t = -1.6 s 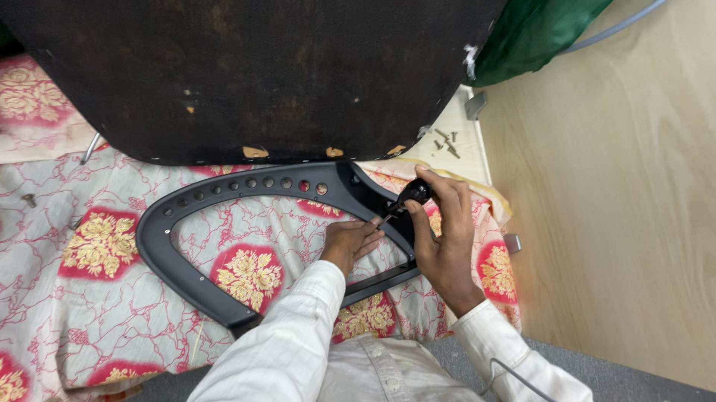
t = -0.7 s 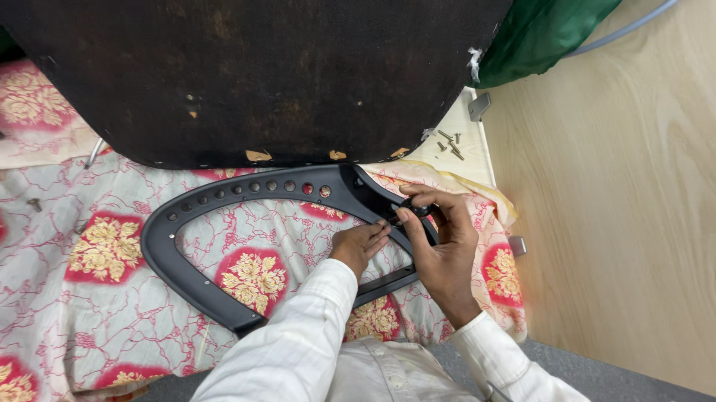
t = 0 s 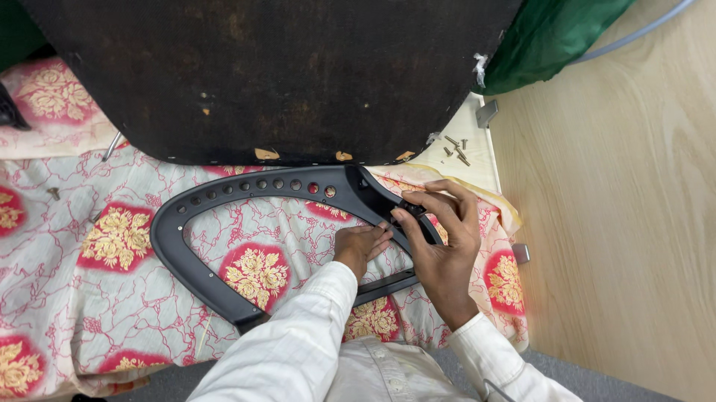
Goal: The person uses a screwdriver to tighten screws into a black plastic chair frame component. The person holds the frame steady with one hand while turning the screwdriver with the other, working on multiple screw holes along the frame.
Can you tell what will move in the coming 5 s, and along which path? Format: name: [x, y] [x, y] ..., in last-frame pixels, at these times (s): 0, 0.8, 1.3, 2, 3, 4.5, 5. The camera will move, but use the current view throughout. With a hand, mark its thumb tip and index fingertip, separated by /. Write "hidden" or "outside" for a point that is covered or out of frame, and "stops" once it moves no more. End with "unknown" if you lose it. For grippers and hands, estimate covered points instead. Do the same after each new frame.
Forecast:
black-handled screwdriver: [409, 210] [404, 208] [415, 212] [404, 210] [423, 211] [440, 222] [452, 216]
black plastic chair armrest frame: [303, 186] [287, 184] [287, 181] [288, 185] [287, 182] [304, 184] [307, 179]
left hand: [383, 226]/[377, 229] [382, 227]/[377, 231] [383, 224]/[379, 230] [380, 221]/[382, 233] [393, 232]/[384, 239] [385, 228]/[381, 232] [379, 241]/[382, 223]
right hand: [398, 214]/[410, 197] [420, 197]/[423, 174] [414, 215]/[435, 189] [408, 201]/[412, 181] [449, 202]/[448, 180] [465, 216]/[479, 198] [482, 219]/[499, 205]

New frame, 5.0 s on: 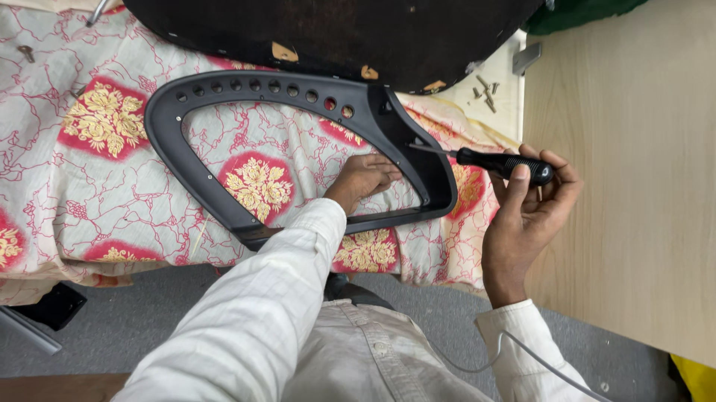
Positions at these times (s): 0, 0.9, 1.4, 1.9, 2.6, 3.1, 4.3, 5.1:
black-handled screwdriver: [487, 161] [467, 173] [462, 166] [458, 156] [456, 151] [467, 167] [446, 134] [457, 134]
left hand: [389, 181]/[395, 164] [387, 183]/[392, 166] [389, 182]/[394, 167] [391, 183]/[397, 169] [392, 185]/[396, 167] [396, 183]/[396, 173] [391, 162]/[389, 166] [397, 171]/[396, 170]
right hand: [523, 169]/[545, 156] [494, 180]/[517, 166] [486, 175]/[505, 152] [483, 152]/[494, 137] [460, 144]/[493, 129] [481, 177]/[515, 145] [442, 135]/[467, 98] [470, 130]/[487, 104]

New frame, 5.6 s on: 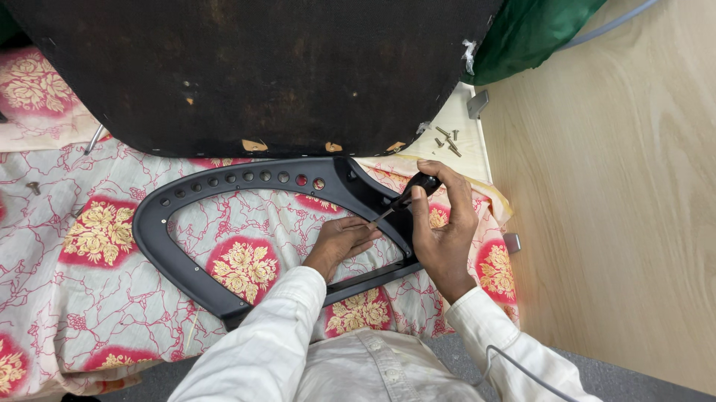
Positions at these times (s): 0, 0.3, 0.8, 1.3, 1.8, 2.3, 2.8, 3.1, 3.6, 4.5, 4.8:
black-handled screwdriver: [408, 194] [412, 198] [411, 195] [401, 191] [397, 195] [392, 193] [398, 198] [398, 198] [393, 193] [391, 205] [393, 210]
right hand: [417, 190]/[427, 168] [416, 186]/[427, 176] [424, 188]/[431, 165] [415, 183]/[411, 161] [395, 186]/[406, 167] [401, 187]/[399, 164] [399, 190]/[407, 178] [399, 188]/[411, 179] [391, 188]/[408, 171] [385, 199]/[406, 187] [404, 205]/[413, 193]

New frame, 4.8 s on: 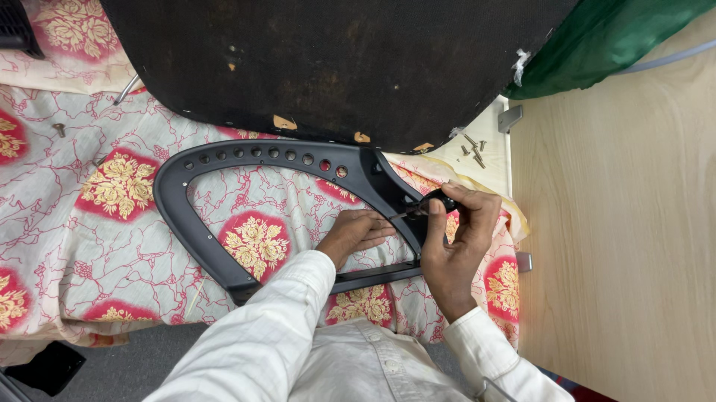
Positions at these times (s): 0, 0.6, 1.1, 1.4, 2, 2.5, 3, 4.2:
black-handled screwdriver: [424, 205] [416, 200] [414, 199] [420, 189] [443, 191] [441, 191] [431, 193] [437, 188]
left hand: [376, 221]/[387, 220] [390, 222]/[390, 221] [386, 219]/[390, 217] [385, 221]/[390, 219] [390, 207]/[389, 220] [393, 228]/[393, 223] [394, 221]/[394, 223] [393, 222]/[394, 222]
right hand: [435, 202]/[447, 191] [427, 200]/[423, 187] [393, 207]/[410, 190] [422, 186]/[431, 165] [458, 187]/[473, 169] [463, 184]/[473, 166] [436, 180]/[446, 170] [454, 179]/[460, 163]

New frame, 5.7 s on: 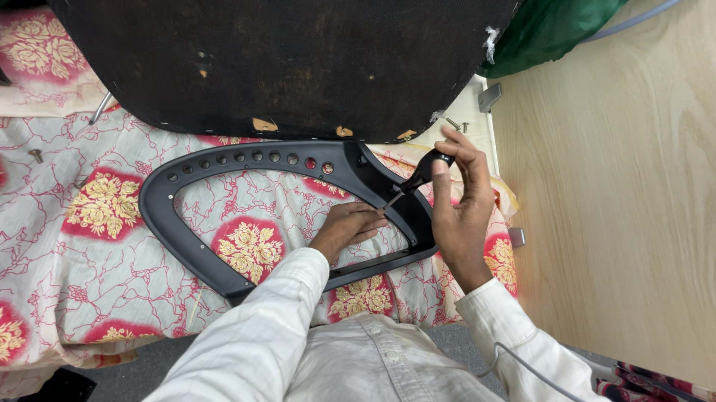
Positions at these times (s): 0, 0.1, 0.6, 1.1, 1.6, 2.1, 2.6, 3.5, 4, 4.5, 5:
left hand: [378, 213]/[381, 212] [379, 214]/[381, 214] [380, 211]/[380, 212] [378, 198]/[378, 209] stops
right hand: [436, 164]/[441, 147] [426, 168]/[440, 151] [412, 164]/[429, 151] [452, 161]/[442, 142] [438, 165]/[443, 146] [426, 170]/[441, 153] [436, 172]/[443, 160] [438, 170]/[456, 149] [443, 166]/[463, 154] [438, 170]/[449, 150] [444, 170]/[464, 151]

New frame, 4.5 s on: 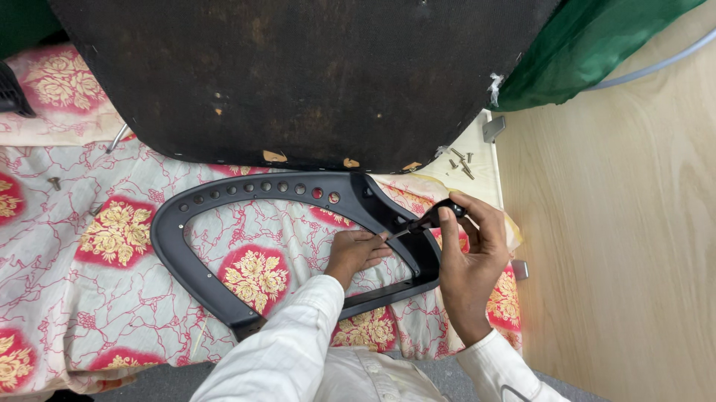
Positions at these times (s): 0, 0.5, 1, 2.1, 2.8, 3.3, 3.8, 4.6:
black-handled screwdriver: [430, 219] [434, 219] [436, 219] [436, 241] [434, 238] [432, 228] [409, 229] [398, 237]
black plastic chair armrest frame: [308, 191] [307, 190] [308, 190] [308, 188] [304, 188] [303, 188] [284, 183] [286, 184]
right hand: [443, 213]/[454, 194] [450, 213]/[469, 195] [453, 211]/[466, 198] [451, 247]/[467, 227] [449, 237]/[467, 220] [457, 227]/[471, 198] [412, 232]/[424, 210] [401, 233]/[401, 215]

